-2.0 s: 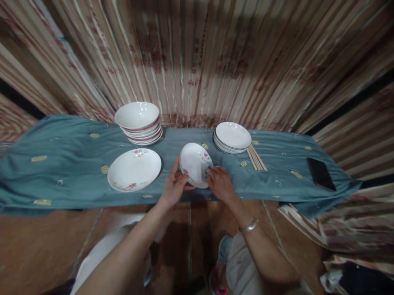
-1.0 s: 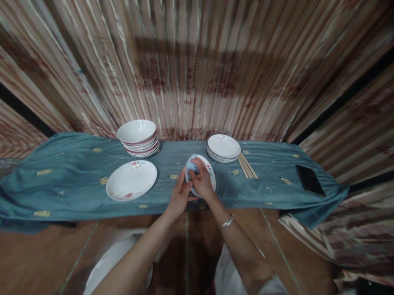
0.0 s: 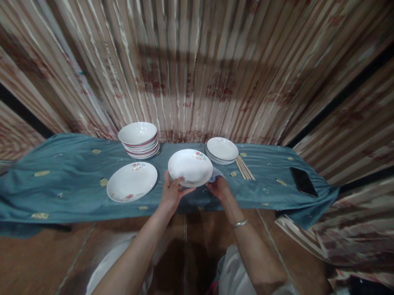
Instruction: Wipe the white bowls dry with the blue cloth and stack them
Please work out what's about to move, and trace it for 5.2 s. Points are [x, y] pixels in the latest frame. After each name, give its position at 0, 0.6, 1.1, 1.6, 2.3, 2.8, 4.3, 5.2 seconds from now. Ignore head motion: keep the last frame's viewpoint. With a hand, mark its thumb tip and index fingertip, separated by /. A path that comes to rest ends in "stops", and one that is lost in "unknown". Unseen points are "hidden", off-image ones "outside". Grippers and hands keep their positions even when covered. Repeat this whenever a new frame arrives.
white floral shallow bowl: [190, 167] [198, 173] [198, 175] [200, 174] [188, 177] [182, 176] [179, 176] [193, 178]
light blue cloth: [211, 172] [220, 168] [220, 170] [213, 166] [196, 160] hidden [185, 184] [209, 166]
left hand: [185, 177]/[174, 167] [188, 183]/[183, 169] [202, 198]/[209, 189] [201, 184]/[205, 178] [186, 181]/[188, 178] [177, 179]/[178, 176] [177, 177]/[176, 175] [191, 185]/[193, 181]

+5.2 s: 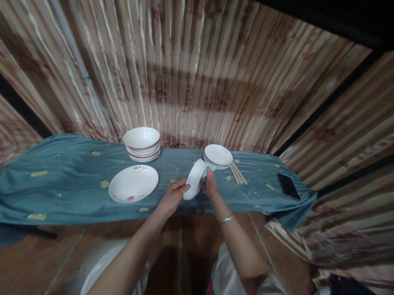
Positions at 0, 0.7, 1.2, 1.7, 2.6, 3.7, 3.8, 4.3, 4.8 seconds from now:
white floral shallow bowl: [195, 179] [179, 169] [178, 166] [186, 172] [178, 173] [193, 175] [191, 173] [185, 171] [189, 173]
light blue cloth: [207, 170] [191, 185] [188, 180] [181, 171] [182, 181] [204, 176] [201, 178] [165, 193] [201, 185]
left hand: [194, 185]/[195, 182] [179, 171]/[179, 167] [179, 174]/[181, 169] [180, 179]/[182, 173] [173, 173]/[174, 170] [189, 178]/[190, 172] [189, 177]/[189, 172] [193, 185]/[195, 178] [198, 189]/[205, 182]
right hand: [207, 166]/[201, 167] [190, 180]/[187, 181] [191, 176]/[190, 177] [177, 184]/[177, 167] [179, 191]/[179, 174] [202, 170]/[196, 173] [198, 174]/[192, 174] [186, 181]/[181, 181] [205, 172]/[196, 175]

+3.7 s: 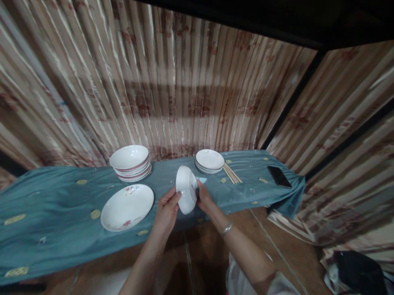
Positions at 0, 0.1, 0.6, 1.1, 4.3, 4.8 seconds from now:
white floral shallow bowl: [187, 189] [184, 187] [179, 185] [183, 186] [211, 160] [211, 160]
light blue cloth: [199, 184] [197, 187] [163, 211] [198, 195] [176, 201] [161, 206]
left hand: [184, 192]/[184, 185] [183, 191]/[183, 185] [190, 198]/[190, 190] [195, 201]/[201, 191] [126, 212]/[110, 203] [114, 222]/[112, 217]
right hand: [196, 179]/[191, 183] [193, 183]/[188, 185] [182, 193]/[178, 195] [199, 181]/[191, 186] [173, 193]/[175, 199] [156, 202]/[159, 207]

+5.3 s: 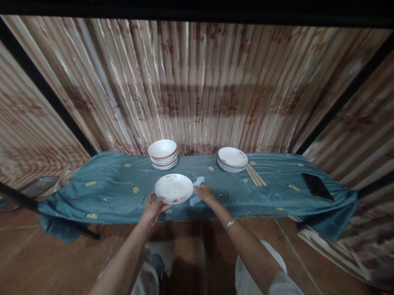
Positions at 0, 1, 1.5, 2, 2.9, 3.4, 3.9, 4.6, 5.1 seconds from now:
white floral shallow bowl: [174, 188] [203, 186] [204, 184] [205, 183] [206, 184] [205, 183] [206, 184] stops
light blue cloth: [197, 191] [202, 180] [189, 188] [202, 204] [198, 180] [201, 199] [213, 194] [203, 174] [199, 190]
left hand: [164, 197]/[158, 191] [199, 195]/[190, 182] [200, 195]/[200, 190] [200, 195]/[189, 181] [202, 193]/[191, 180] [200, 196]/[190, 180] [202, 193]/[192, 178] [205, 194]/[194, 180] [204, 194]/[194, 181]
right hand: [193, 186]/[195, 190] [210, 181]/[208, 179] [192, 183]/[189, 186] [204, 201]/[203, 202] [200, 184]/[195, 176] [204, 200]/[196, 201] [216, 192]/[214, 192] [204, 175]/[203, 167] [200, 192]/[194, 190]

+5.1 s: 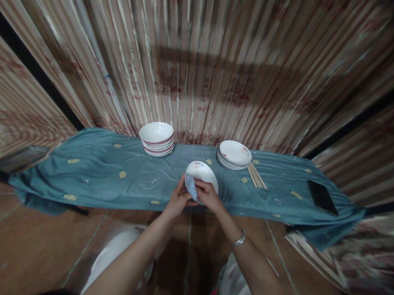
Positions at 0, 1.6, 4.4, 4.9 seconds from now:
light blue cloth: [191, 186] [194, 188] [190, 171] [208, 164]
left hand: [195, 192]/[186, 174] [193, 188]/[184, 170] [198, 186]/[196, 175] [204, 193]/[202, 183]
right hand: [192, 188]/[185, 185] [196, 197]/[185, 190] [189, 186]/[186, 171] [205, 169]/[201, 158]

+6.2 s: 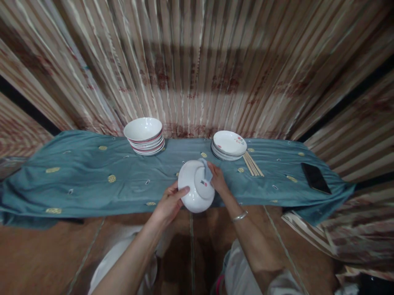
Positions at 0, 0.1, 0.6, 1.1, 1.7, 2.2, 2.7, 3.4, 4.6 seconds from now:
white floral shallow bowl: [196, 186] [193, 185] [176, 180] [177, 186] [174, 181] [188, 182] [185, 179] [177, 175] [181, 171]
light blue cloth: [205, 172] [204, 172] [189, 180] [186, 177] [184, 193] [187, 166] [199, 164] [195, 169] [186, 195]
left hand: [192, 188]/[192, 181] [189, 186]/[189, 180] [174, 181]/[173, 172] [177, 190]/[178, 181] [176, 186]/[177, 178] [192, 197]/[194, 194] [186, 191]/[188, 185] [175, 182]/[176, 170] [184, 189]/[187, 183]

